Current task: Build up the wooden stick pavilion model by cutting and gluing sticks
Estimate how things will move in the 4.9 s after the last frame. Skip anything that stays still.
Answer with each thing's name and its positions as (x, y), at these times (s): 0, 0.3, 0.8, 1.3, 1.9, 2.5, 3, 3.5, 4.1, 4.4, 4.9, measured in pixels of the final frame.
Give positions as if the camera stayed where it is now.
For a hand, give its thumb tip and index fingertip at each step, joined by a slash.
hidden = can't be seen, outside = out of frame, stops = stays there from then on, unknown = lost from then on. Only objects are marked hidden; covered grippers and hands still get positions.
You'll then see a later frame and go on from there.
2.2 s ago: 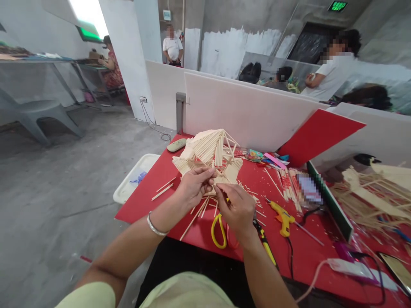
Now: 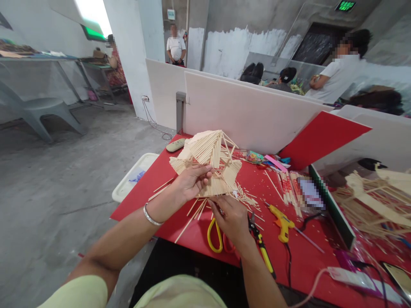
short wooden stick: (213, 169) (213, 169) (213, 168) (213, 168) (205, 190) (236, 231) (219, 221) (221, 220) (230, 222) (242, 231) (237, 231)
left hand: (210, 167)/(210, 167) (210, 167)/(210, 167) (209, 169)/(208, 166) (209, 170)/(208, 166) (206, 195)/(204, 193) (238, 236)/(232, 240) (221, 223)/(220, 224) (224, 222)/(222, 224) (233, 225)/(229, 228) (245, 233)/(242, 235) (241, 233)/(237, 233)
right hand: (213, 204)/(210, 199) (213, 206)/(210, 201) (213, 208)/(210, 204) (212, 210)/(209, 206) (216, 221)/(213, 215) (245, 229)/(237, 228) (223, 227)/(223, 221) (242, 236)/(248, 225) (243, 240)/(258, 227) (252, 253)/(265, 238) (253, 246)/(260, 234)

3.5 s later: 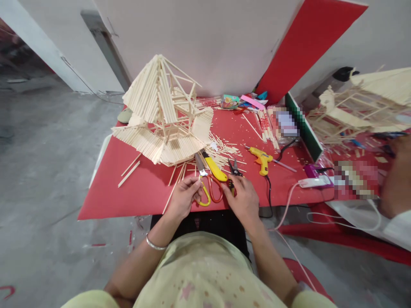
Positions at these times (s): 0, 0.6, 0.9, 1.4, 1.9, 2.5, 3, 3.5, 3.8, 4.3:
yellow-handled scissors: (203, 180) (203, 180) (203, 180) (203, 180) (205, 178) (218, 192) (217, 189) (217, 195) (215, 197) (222, 198)
short wooden stick: (200, 180) (210, 178) (224, 182) (219, 184) (210, 178) (198, 170) (215, 182) (215, 187) (215, 189) (213, 186)
left hand: (203, 181)/(202, 183) (213, 180)/(211, 183) (226, 184)/(224, 185) (222, 185)/(219, 186) (192, 168)/(194, 165) (199, 172)/(199, 167) (218, 182)/(217, 180) (216, 187)/(219, 188) (217, 191)/(219, 187) (215, 190)/(212, 180)
right hand: (226, 186)/(230, 174) (228, 188)/(240, 172) (237, 196)/(248, 179) (237, 191)/(243, 177) (213, 196)/(212, 178) (214, 206)/(222, 186) (218, 197)/(223, 180) (217, 202)/(218, 185) (219, 205)/(217, 186) (217, 206)/(215, 190)

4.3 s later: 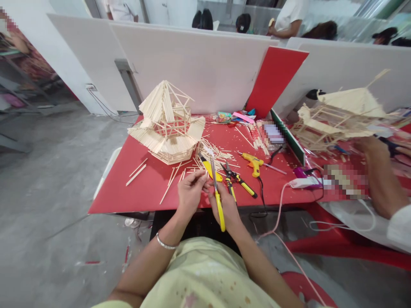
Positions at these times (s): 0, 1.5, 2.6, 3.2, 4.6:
yellow-handled scissors: (217, 193) (206, 196) (205, 192) (205, 188) (201, 195)
short wooden stick: (207, 175) (197, 180) (186, 175) (184, 175) (190, 182)
left hand: (208, 176)/(206, 171) (199, 180)/(200, 177) (188, 175)/(188, 174) (184, 175)/(183, 172) (193, 182)/(192, 180)
right hand: (211, 194)/(209, 182) (207, 198)/(203, 186) (203, 195)/(208, 185) (201, 194)/(206, 180) (205, 198)/(202, 184)

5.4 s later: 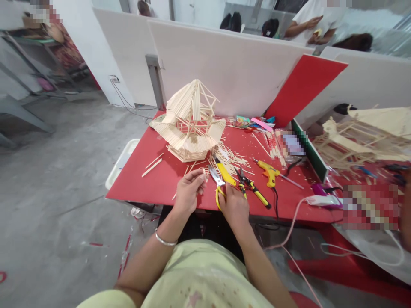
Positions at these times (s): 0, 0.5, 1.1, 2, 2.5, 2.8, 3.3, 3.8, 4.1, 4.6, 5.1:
short wooden stick: (205, 175) (193, 143) (187, 121) (187, 115) stops
left hand: (206, 176)/(203, 172) (193, 142)/(191, 141) (187, 118)/(183, 123) (186, 114)/(185, 118) (188, 114)/(186, 120) (187, 114)/(186, 120) (190, 113)/(186, 121) stops
right hand: (222, 193)/(227, 184) (199, 152)/(193, 144) (194, 133)/(187, 124) (193, 127)/(187, 117) (193, 128)/(188, 117) (193, 128)/(188, 117) (193, 127)/(191, 118) (194, 125)/(192, 117) (194, 125)/(192, 117) (196, 125)/(196, 115) (195, 123)/(192, 116)

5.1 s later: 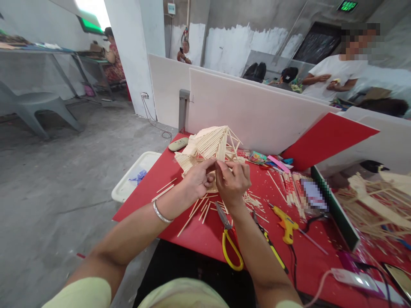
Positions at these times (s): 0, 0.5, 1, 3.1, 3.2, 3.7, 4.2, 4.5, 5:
yellow hot glue gun: (287, 222) (287, 222) (287, 222) (294, 161) (272, 149) (246, 140) stops
right hand: (219, 168)/(218, 161) (219, 168)/(218, 161) (219, 167)/(218, 160) (273, 173)/(283, 169) (263, 166)/(279, 160) (253, 155)/(261, 140) (253, 156)/(258, 142) stops

